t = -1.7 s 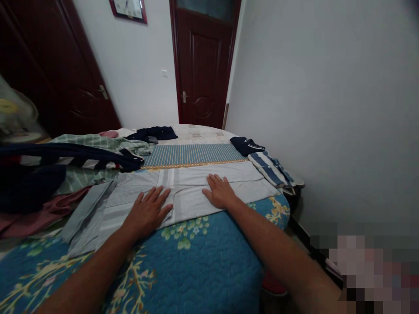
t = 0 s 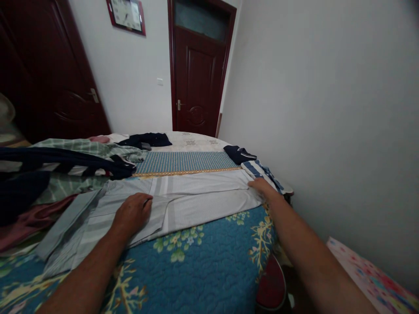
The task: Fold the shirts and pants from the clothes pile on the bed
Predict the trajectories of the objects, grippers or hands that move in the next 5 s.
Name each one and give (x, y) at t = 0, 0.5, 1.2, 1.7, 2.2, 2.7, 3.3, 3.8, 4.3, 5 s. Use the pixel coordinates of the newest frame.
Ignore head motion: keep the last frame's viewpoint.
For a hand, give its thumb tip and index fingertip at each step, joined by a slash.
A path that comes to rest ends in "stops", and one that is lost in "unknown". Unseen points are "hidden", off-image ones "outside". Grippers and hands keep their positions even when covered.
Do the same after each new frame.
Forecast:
light gray striped polo shirt: (169, 205) (165, 206) (159, 207) (156, 208) (146, 210) stops
left hand: (150, 201)/(152, 200) (151, 201)/(153, 200) (151, 202)/(154, 201) (153, 201)/(157, 196) (199, 220)/(199, 203) (195, 222)/(199, 210) (194, 222)/(199, 213) (208, 199)/(206, 188) (197, 182)/(191, 174) (191, 232)/(198, 218)

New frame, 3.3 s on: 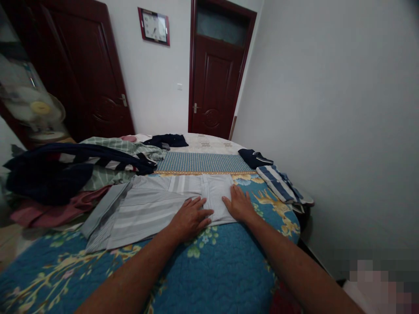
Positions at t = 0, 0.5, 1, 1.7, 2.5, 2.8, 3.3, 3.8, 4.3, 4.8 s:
light gray striped polo shirt: (167, 205) (167, 205) (167, 205) (167, 205) (172, 207) (159, 210) (136, 215) (143, 212) stops
left hand: (209, 221)/(214, 213) (223, 200)/(221, 189) (212, 183)/(207, 174) (206, 230)/(213, 218) (167, 193)/(171, 195) (167, 190)/(170, 189) (165, 192)/(165, 190) (165, 203)/(160, 188) (164, 209)/(162, 196) (161, 210)/(160, 200)
right hand: (224, 198)/(231, 187) (228, 206)/(234, 194) (228, 207)/(233, 194) (230, 210)/(236, 197) (234, 190)/(235, 193) (217, 177)/(218, 180) (170, 196)/(170, 202) (187, 190)/(180, 177) (186, 192)/(192, 183) (189, 179)/(196, 172)

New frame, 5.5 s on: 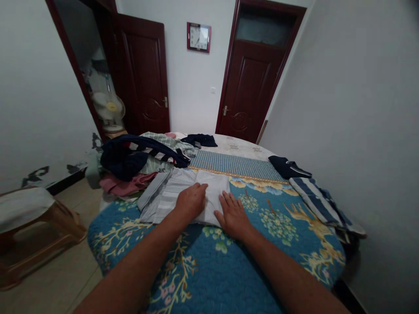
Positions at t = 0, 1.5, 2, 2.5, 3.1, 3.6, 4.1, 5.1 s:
light gray striped polo shirt: (185, 194) (185, 194) (185, 194) (188, 195) (189, 199) (195, 198) (232, 200) (192, 208)
left hand: (202, 194)/(205, 187) (196, 223)/(203, 210) (193, 222)/(198, 212) (190, 216)/(194, 214) (152, 191)/(148, 187) (166, 194)/(165, 194) (199, 192)/(193, 195) (190, 185)/(189, 196)
right hand: (216, 212)/(219, 197) (221, 199)/(223, 188) (226, 180)/(228, 175) (226, 190)/(227, 200) (221, 192)/(222, 192) (226, 190)/(224, 189) (261, 188)/(257, 187) (198, 186)/(196, 189)

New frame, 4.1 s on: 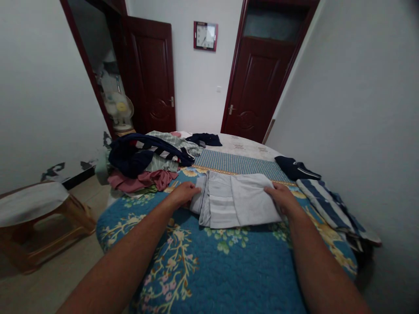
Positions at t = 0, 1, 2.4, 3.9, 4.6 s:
light gray striped polo shirt: (234, 200) (202, 206) (208, 200) (227, 200) (226, 200)
left hand: (202, 191)/(196, 194) (194, 183)/(192, 194) (196, 193)/(197, 186) (210, 177)/(209, 183) (211, 174)/(211, 178)
right hand: (265, 189)/(262, 187) (201, 185)/(199, 188) (224, 208)/(227, 211) (252, 188)/(252, 185) (253, 190)/(251, 188)

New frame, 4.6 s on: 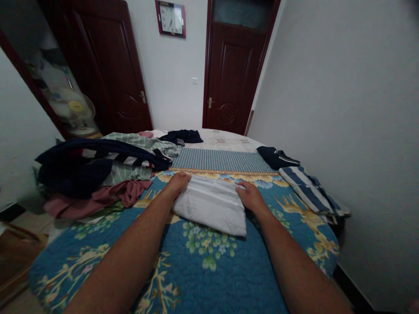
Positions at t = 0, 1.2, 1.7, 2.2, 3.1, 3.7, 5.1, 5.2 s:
light gray striped polo shirt: (211, 204) (211, 203) (212, 202) (213, 201) (216, 171) (209, 211) (211, 204) (206, 207)
left hand: (191, 177)/(191, 181) (197, 181)/(197, 176) (189, 172)/(191, 176) (195, 180)/(193, 178) (182, 172)/(184, 166) (180, 202)/(180, 194) (180, 187)/(181, 181) (176, 186)/(174, 183)
right hand: (238, 188)/(236, 185) (237, 190)/(237, 182) (238, 188)/(238, 185) (239, 188)/(238, 186) (249, 182)/(245, 175) (239, 199)/(233, 196) (242, 191)/(240, 185) (240, 189)/(238, 182)

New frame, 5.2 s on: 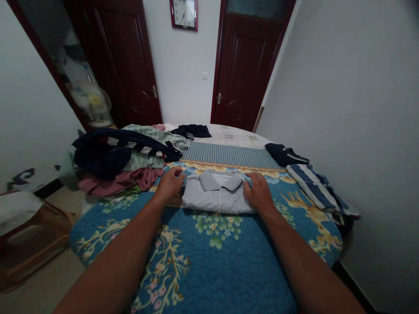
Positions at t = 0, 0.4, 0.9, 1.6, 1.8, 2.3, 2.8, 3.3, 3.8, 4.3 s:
left hand: (186, 175)/(184, 172) (190, 197)/(189, 189) (186, 206)/(191, 192) (183, 210)/(183, 200) (181, 203)/(179, 199) (182, 196)/(180, 194) (191, 176)/(189, 181) (209, 184)/(211, 176) (216, 194)/(210, 178) (216, 193)/(210, 177)
right hand: (246, 181)/(244, 175) (226, 195)/(226, 184) (227, 194)/(227, 184) (227, 194)/(227, 184) (227, 194)/(228, 184) (227, 194)/(228, 184) (226, 194)/(228, 183) (226, 194)/(229, 182) (235, 190)/(243, 179) (223, 192)/(229, 181)

